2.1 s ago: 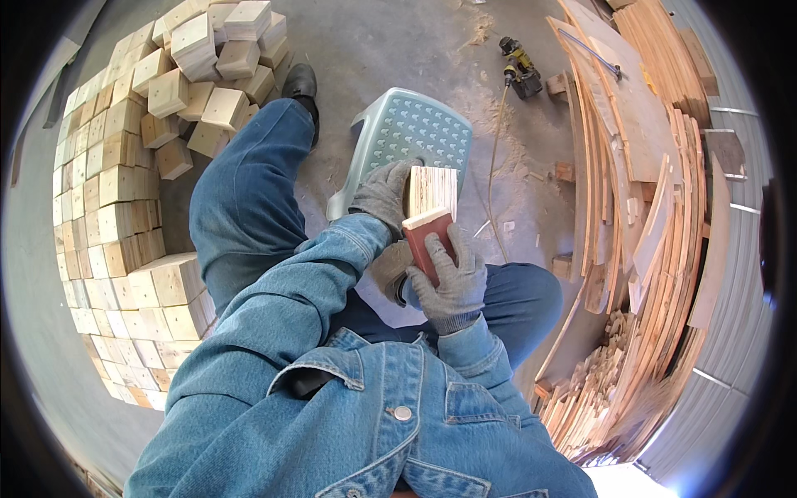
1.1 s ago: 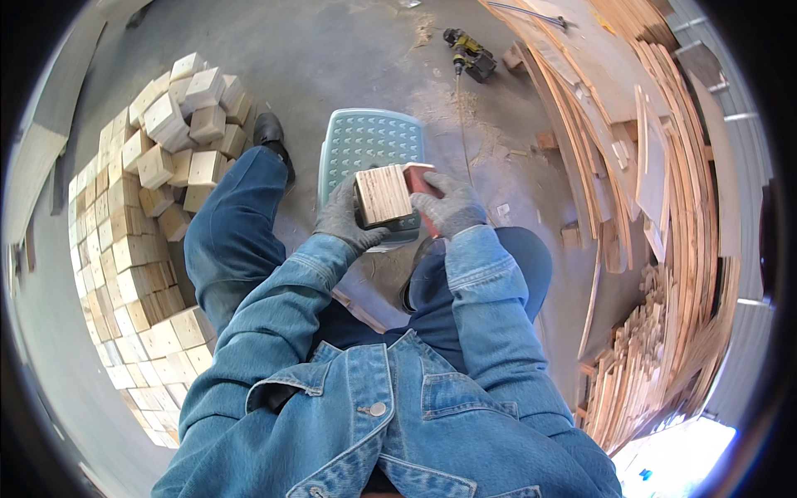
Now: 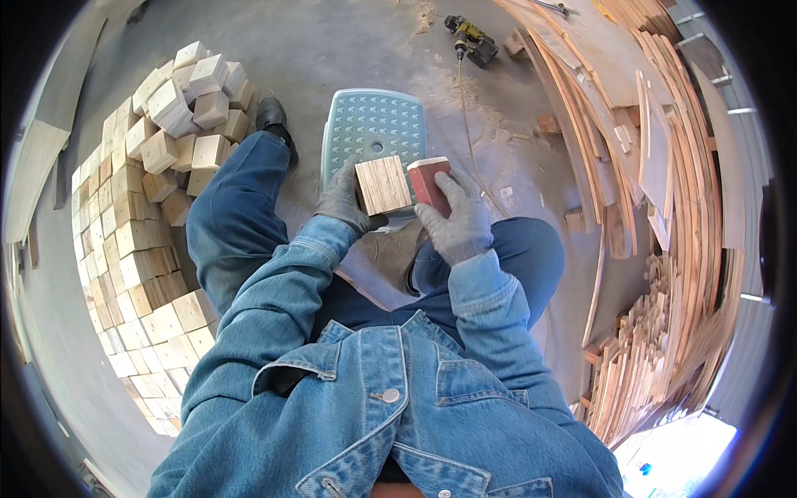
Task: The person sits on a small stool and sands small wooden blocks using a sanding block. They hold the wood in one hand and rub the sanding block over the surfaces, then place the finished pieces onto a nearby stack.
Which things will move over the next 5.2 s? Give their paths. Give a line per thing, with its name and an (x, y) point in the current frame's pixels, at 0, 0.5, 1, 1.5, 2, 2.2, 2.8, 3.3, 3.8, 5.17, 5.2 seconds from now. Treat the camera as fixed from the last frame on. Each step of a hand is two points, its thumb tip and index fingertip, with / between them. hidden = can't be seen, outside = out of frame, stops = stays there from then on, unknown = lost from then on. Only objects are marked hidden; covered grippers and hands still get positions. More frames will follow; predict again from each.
layered wooden block: (382, 186) (377, 189) (393, 186) (384, 180) (386, 181) (383, 181) (392, 181) (386, 181) (392, 183) (397, 178) (396, 178)
red sanding block: (431, 188) (394, 154) (422, 218) (400, 143) (413, 187) (393, 132) (420, 193) (408, 153) (413, 151) (428, 201) (428, 200)
left hand: (359, 160)/(373, 160) (395, 203)/(369, 159) (395, 210)/(367, 163) (389, 196)/(367, 156) (394, 207)/(364, 159) (393, 204)/(367, 159) (399, 209)/(371, 159) (393, 205)/(371, 155) (402, 205)/(376, 161) stops
right hand: (418, 212)/(439, 179) (389, 181)/(395, 148) (409, 246)/(422, 210) (390, 168)/(400, 135) (399, 213)/(413, 178) (381, 156)/(393, 123) (406, 220)/(420, 184) (395, 178)/(408, 144) (404, 176)/(415, 142) (412, 221)/(426, 186) (413, 225)/(428, 190)

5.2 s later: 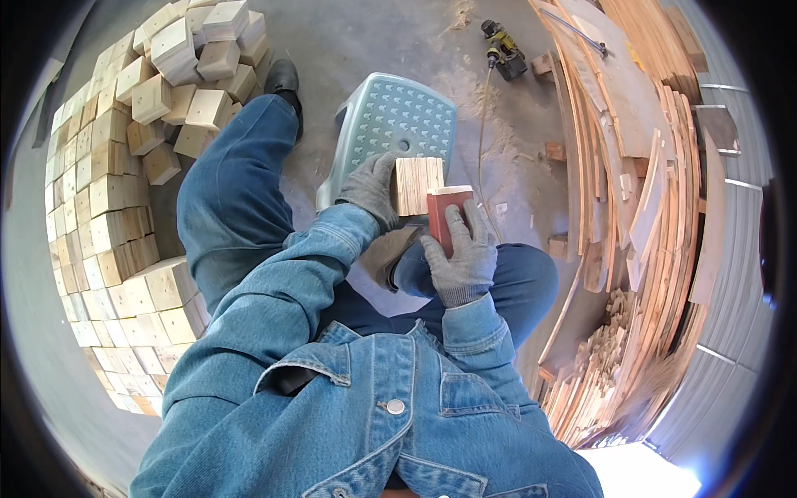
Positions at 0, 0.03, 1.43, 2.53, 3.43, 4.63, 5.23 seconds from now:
red sanding block: (450, 218) (450, 218) (435, 136) (432, 221) (432, 222) (427, 145) (430, 215)
right hand: (428, 235)/(451, 203) (429, 239)/(451, 207) (416, 160)/(438, 127) (413, 249)/(433, 216) (414, 253)/(435, 218) (411, 168)/(430, 137) (417, 246)/(434, 211)

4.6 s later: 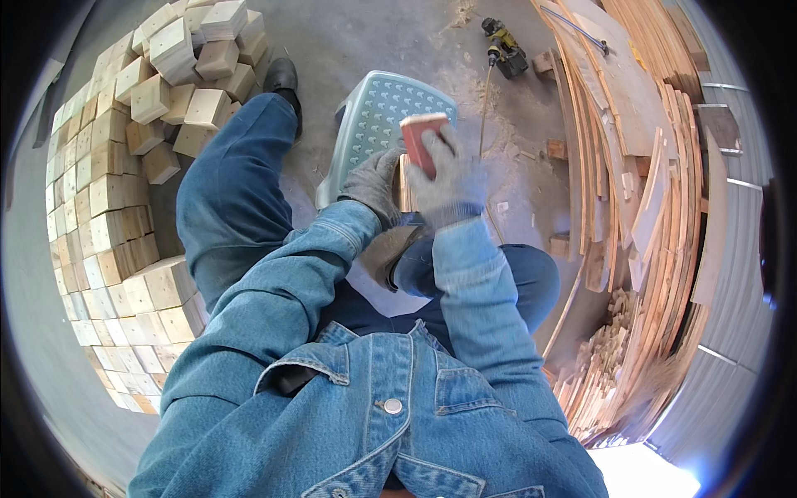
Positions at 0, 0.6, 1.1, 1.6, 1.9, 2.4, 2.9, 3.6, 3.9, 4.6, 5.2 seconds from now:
layered wooden block: (407, 186) (423, 173) (413, 183) (413, 183) (415, 184) (421, 177) (421, 184) (423, 184) (421, 184) (424, 183) (419, 180)
red sanding block: (426, 143) (429, 214) (442, 147) (440, 190) (451, 150) (444, 209) (458, 170) (458, 142) (461, 174) (466, 154) (468, 215)
right hand: (410, 166)/(429, 135) (416, 245)/(433, 210) (426, 168)/(447, 135) (426, 219)/(446, 184) (434, 170)/(456, 143) (428, 236)/(449, 202) (442, 192)/(464, 163) (444, 162)/(465, 133) (442, 196)/(466, 167) (452, 173)/(471, 146) (451, 227)/(477, 202)

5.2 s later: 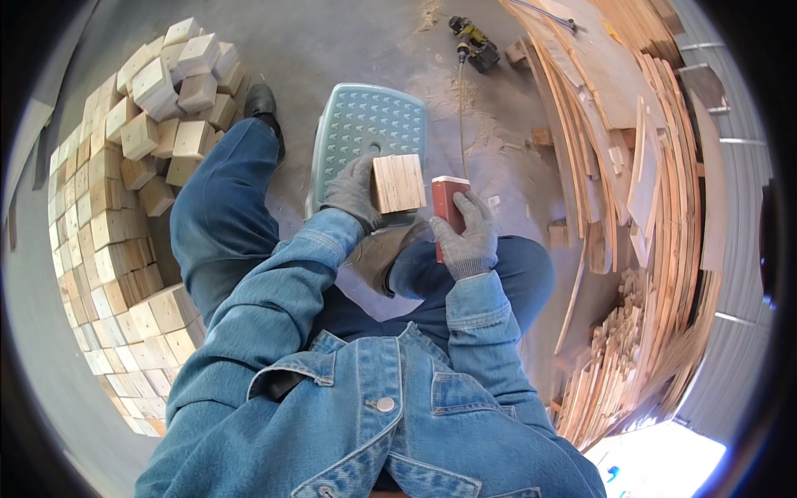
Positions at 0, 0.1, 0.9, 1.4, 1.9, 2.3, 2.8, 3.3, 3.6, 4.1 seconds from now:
layered wooden block: (398, 183) (401, 188) (383, 182) (384, 168) (389, 177) (389, 174) (389, 174) (391, 174) (391, 172) (387, 180)
red sanding block: (450, 210) (450, 208) (422, 195) (421, 187) (420, 191) stops
left hand: (399, 216)/(377, 155) (397, 218)/(377, 154) (372, 209)/(362, 150) (367, 207)/(371, 163) (381, 209)/(386, 180) (382, 197)/(382, 184) (386, 200)/(380, 184) (384, 200)/(385, 185) (386, 197)/(388, 186) (363, 177)/(353, 168)
right hand: (434, 224)/(458, 197) (435, 219)/(458, 195) (410, 214)/(432, 187) (406, 207)/(428, 181) (404, 211)/(428, 185) stops

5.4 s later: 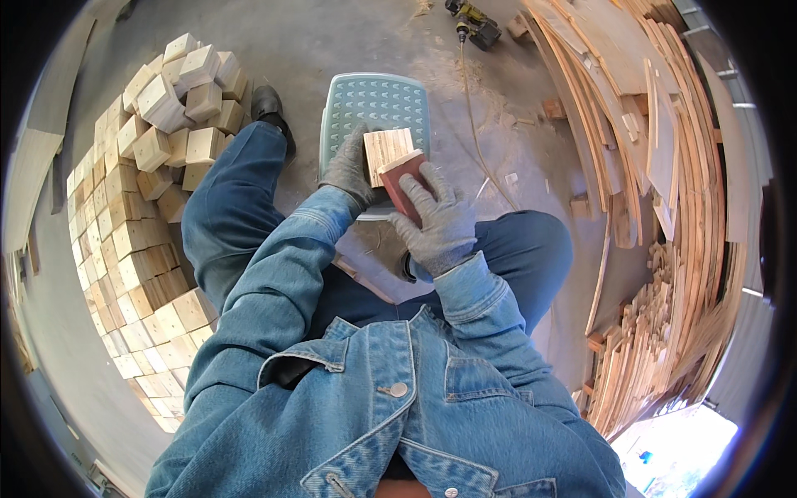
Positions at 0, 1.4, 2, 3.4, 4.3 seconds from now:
layered wooden block: (387, 153) (405, 158) stops
red sanding block: (407, 186) (408, 173) (411, 164) (420, 175) (416, 162)
left hand: (358, 124)/(385, 128) (399, 177)/(380, 136) (405, 179)/(385, 134) (402, 179)/(388, 136) (409, 183)/(387, 130)
right hand: (400, 218)/(408, 178) (396, 196)/(405, 163) (399, 185)/(407, 154) (406, 199)/(414, 165) (407, 189)/(415, 157)

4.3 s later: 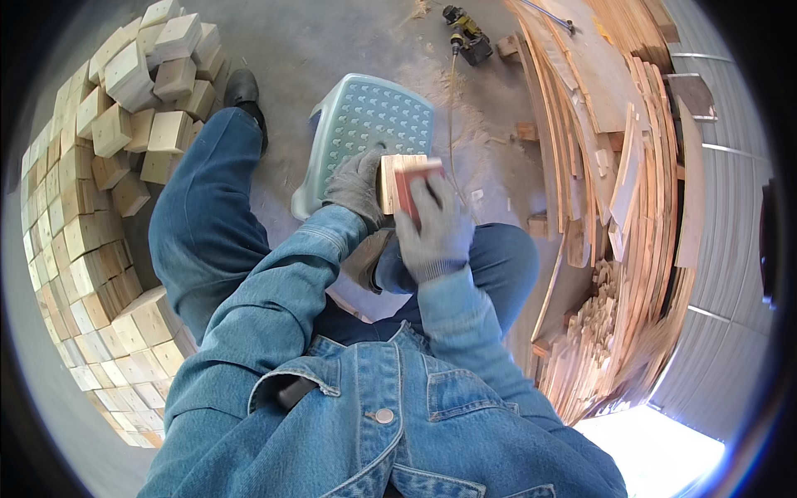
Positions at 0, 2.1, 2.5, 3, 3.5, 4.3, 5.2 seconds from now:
red sanding block: (418, 190) (432, 147) (434, 170) (433, 183) (433, 204) (443, 157) (439, 212)
right hand: (405, 216)/(419, 185) (418, 171)/(429, 139) (422, 191)/(433, 157) (419, 205)/(431, 171) (421, 225)/(435, 190) (431, 179)/(444, 147) (423, 234)/(440, 198)

